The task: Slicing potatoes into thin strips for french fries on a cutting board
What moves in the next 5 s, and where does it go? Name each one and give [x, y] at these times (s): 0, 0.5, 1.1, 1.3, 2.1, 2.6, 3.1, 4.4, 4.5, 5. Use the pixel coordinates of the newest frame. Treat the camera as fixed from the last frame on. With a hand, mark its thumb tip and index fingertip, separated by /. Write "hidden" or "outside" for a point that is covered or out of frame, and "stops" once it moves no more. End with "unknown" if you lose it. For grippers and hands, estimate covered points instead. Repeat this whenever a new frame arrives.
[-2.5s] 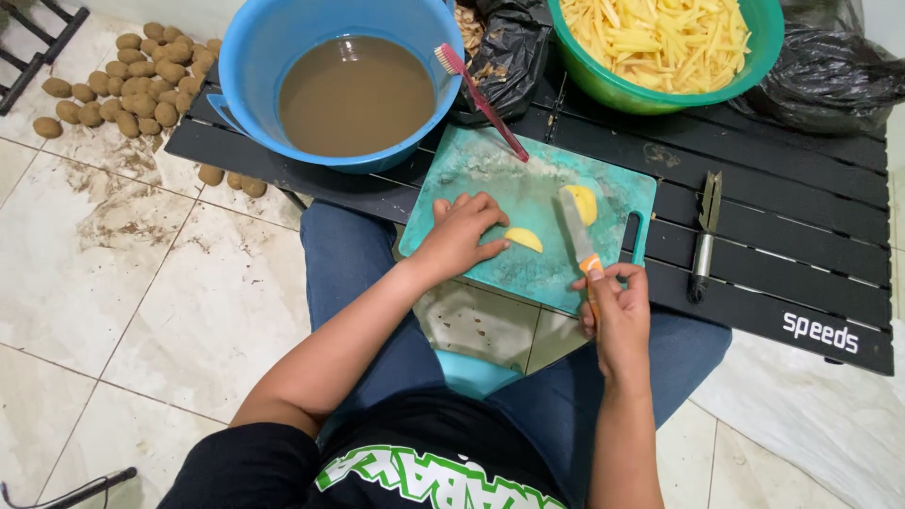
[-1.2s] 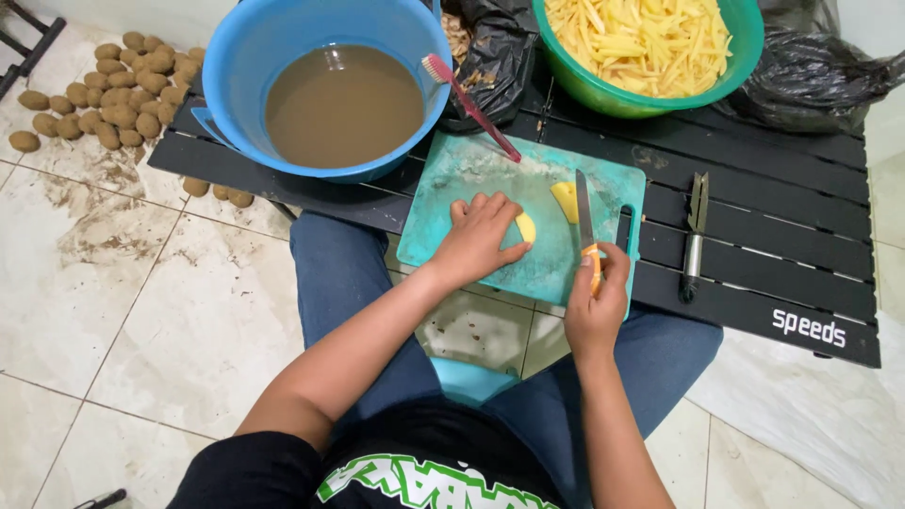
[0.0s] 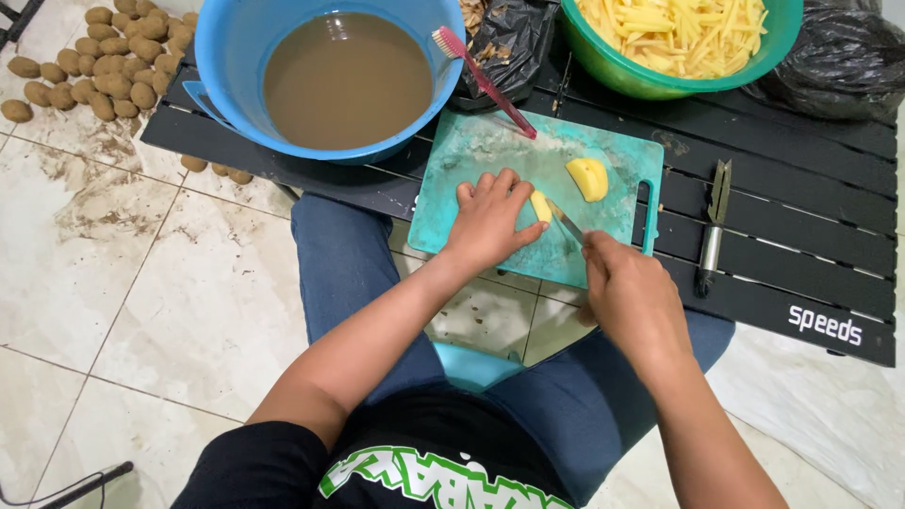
orange-handled knife: [578, 235] [597, 236] [567, 214] [571, 221] [573, 214] [562, 213] [588, 260] [573, 241] [576, 245] [610, 255]
right hand: [588, 258]/[582, 237] [605, 258]/[600, 242] [583, 234]/[576, 220] [584, 243]/[578, 226] [588, 240]/[579, 226] [575, 235]/[568, 225] [604, 283]/[598, 263] [582, 264]/[578, 244] [586, 270]/[581, 246] [635, 271]/[620, 257]

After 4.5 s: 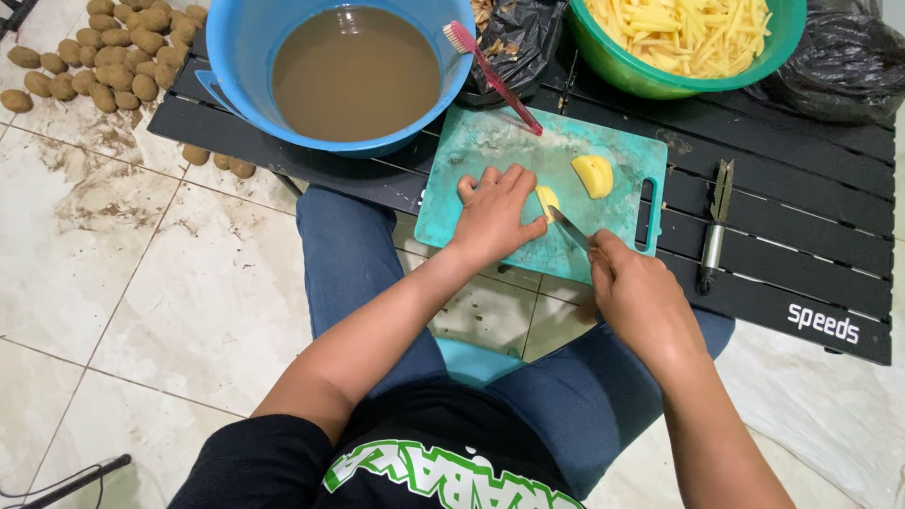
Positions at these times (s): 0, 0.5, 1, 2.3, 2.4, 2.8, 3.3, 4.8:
orange-handled knife: [583, 239] [616, 250] [608, 232] [632, 209] [637, 211] [644, 209] stops
peeled potato wedge: [547, 202] [547, 203] [552, 204] [618, 100] [636, 83] [688, 39] [687, 36] hidden
left hand: [543, 221]/[526, 195] [542, 220]/[527, 198] [537, 215]/[540, 197] [637, 84]/[652, 80] [658, 68]/[671, 62] [702, 24]/[704, 33] [695, 47]/[687, 51] [697, 43]/[690, 48]
right hand: [593, 263]/[587, 241] [640, 266]/[626, 252] [631, 234]/[619, 226] [644, 230]/[642, 215] [650, 230]/[649, 215] [655, 234]/[653, 216] [659, 233]/[658, 214] [662, 233]/[662, 217]

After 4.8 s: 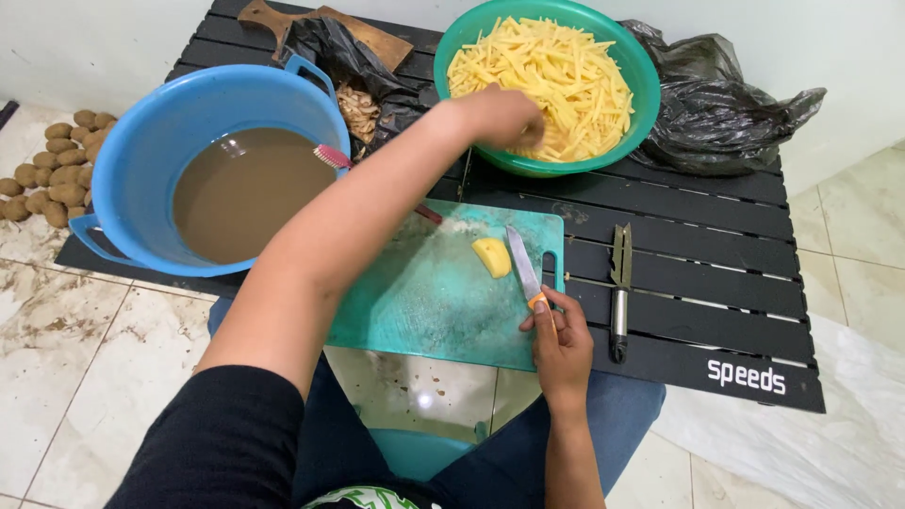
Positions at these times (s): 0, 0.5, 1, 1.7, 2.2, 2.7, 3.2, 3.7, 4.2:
orange-handled knife: [530, 286] [531, 285] [514, 296] [503, 290] [456, 293] [441, 287] [451, 321] [447, 302] [440, 297]
peeled potato chunk: [492, 256] [488, 254] [461, 264] [436, 280] [440, 275] stops
left hand: [545, 126]/[544, 128] [492, 260]/[485, 233] [464, 292]/[448, 245] [423, 314]/[422, 267] [432, 313]/[420, 264] stops
right hand: [541, 308]/[543, 290] [540, 309]/[543, 292] [524, 313]/[526, 295] [514, 307]/[515, 293] [465, 312]/[461, 294] [451, 302]/[448, 290] [462, 343]/[459, 327] [455, 322]/[451, 305] [445, 311]/[443, 300]

